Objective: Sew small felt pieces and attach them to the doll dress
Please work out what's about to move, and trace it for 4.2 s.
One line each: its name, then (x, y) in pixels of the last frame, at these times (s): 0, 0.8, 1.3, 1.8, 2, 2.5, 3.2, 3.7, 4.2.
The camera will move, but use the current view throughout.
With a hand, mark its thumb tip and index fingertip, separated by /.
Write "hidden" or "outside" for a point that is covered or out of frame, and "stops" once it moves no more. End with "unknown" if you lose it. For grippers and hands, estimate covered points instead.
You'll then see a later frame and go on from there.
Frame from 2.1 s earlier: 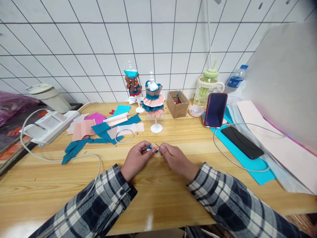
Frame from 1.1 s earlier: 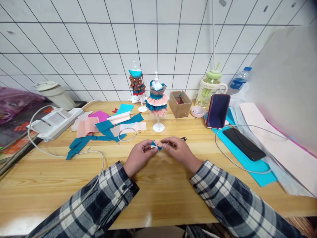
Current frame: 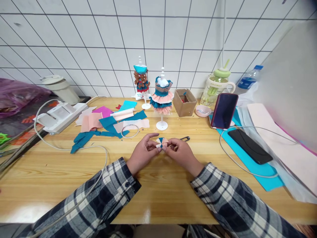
pink and teal bow: (161, 143) (163, 146) (163, 152) (165, 150) (161, 152) (159, 148) (159, 144) (172, 135) (179, 110)
mini mannequin with pink and teal ruffled dress: (162, 99) (162, 99) (162, 99) (162, 99) (162, 99) (162, 99) (162, 99) (160, 101) (159, 108)
left hand: (163, 149)/(159, 135) (161, 150)/(159, 135) (146, 139)/(151, 131) (154, 152)/(158, 139) (156, 151)/(159, 146) (158, 153)/(156, 150) (156, 146)/(156, 147) (158, 123)/(155, 117) (166, 135)/(167, 139)
right hand: (164, 147)/(164, 148) (164, 148)/(164, 145) (171, 148)/(167, 151) (173, 149)/(169, 148) (166, 152)/(166, 150) (163, 147)/(164, 147) (161, 149)/(162, 146) (172, 136)/(173, 136) (182, 112)/(183, 111)

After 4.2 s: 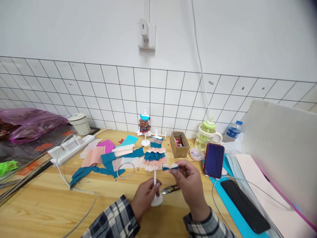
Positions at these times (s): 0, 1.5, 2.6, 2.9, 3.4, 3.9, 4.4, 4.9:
pink and teal bow: (170, 167) (166, 154) (169, 154) (167, 153) (165, 153) (167, 153) (165, 140) (168, 137)
mini mannequin with pink and teal ruffled dress: (156, 159) (159, 173) (161, 173) (161, 173) (158, 170) (159, 171) (157, 153) (161, 146)
left hand: (159, 182)/(161, 186) (161, 201)/(163, 205) (160, 200)/(164, 195) (161, 202)/(165, 197) (159, 198)/(162, 196) (160, 198)/(162, 196) (158, 172)/(159, 176) (163, 160)/(163, 164)
right hand: (171, 171)/(173, 167) (168, 156)/(169, 157) (173, 158)/(177, 151) (174, 159)/(171, 156) (170, 159)/(167, 154) (171, 159)/(167, 153) (177, 187)/(171, 180) (174, 188)/(167, 183)

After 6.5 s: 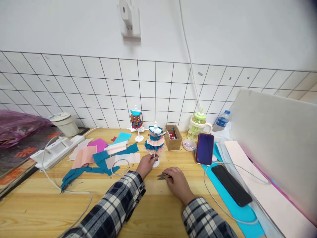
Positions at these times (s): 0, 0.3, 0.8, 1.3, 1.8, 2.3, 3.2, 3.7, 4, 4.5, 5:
black thread snips: (163, 177) (164, 176) (167, 177) (166, 177) (169, 176) (158, 177) (155, 188) (154, 189) (154, 190) stops
pale pink felt sheet: (127, 159) (127, 159) (133, 159) (132, 160) (126, 154) (142, 178) (137, 187) (140, 185) (142, 188) (143, 189) (140, 196)
left hand: (157, 157)/(158, 158) (157, 157)/(158, 156) (128, 156)/(128, 152) (130, 157)/(129, 154) (121, 153)/(122, 152) (141, 176)/(140, 167) (141, 188)/(145, 185) (144, 188)/(146, 187) (145, 191)/(147, 190) stops
right hand: (168, 179)/(163, 174) (168, 179)/(163, 174) (170, 179)/(165, 176) (169, 179)/(165, 176) (171, 178)/(168, 176) (151, 180)/(152, 171) (157, 180)/(153, 189) (156, 182)/(157, 195) (156, 183)/(157, 195) stops

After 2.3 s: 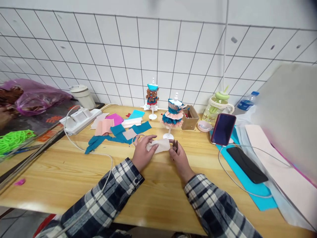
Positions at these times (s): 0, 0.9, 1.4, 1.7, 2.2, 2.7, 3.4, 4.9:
black thread snips: (175, 146) (171, 156) (170, 157) (169, 157) stops
pale pink felt sheet: (160, 145) (156, 152) (158, 151) (160, 154) (160, 154) (158, 160) stops
left hand: (158, 144)/(156, 137) (158, 154)/(161, 153) (161, 154)/(161, 156) (162, 157)/(162, 158) stops
right hand: (168, 148)/(168, 142) (172, 150)/(168, 158) (172, 152)/(172, 163) stops

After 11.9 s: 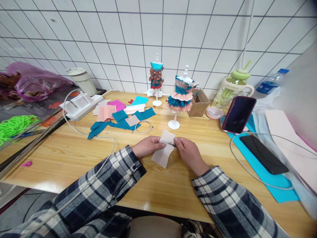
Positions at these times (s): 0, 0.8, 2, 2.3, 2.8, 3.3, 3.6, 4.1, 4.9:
pale pink felt sheet: (163, 149) (164, 149) (167, 148) (167, 148) (167, 148) (168, 150) (168, 151) (168, 153) (143, 134)
left hand: (169, 145)/(172, 146) (169, 146)/(172, 146) (169, 142)/(165, 146) (169, 142)/(166, 146) (169, 143)/(165, 147) (170, 144)/(166, 148) (171, 145)/(166, 148) (170, 146)/(168, 148) (140, 119)/(139, 114)
right hand: (175, 139)/(175, 147) (174, 139)/(174, 148) (177, 138)/(176, 147) (177, 138)/(176, 146) (176, 138)/(175, 147) (175, 138)/(174, 146) (175, 139)/(174, 146) (175, 139)/(175, 147) (181, 135)/(176, 139)

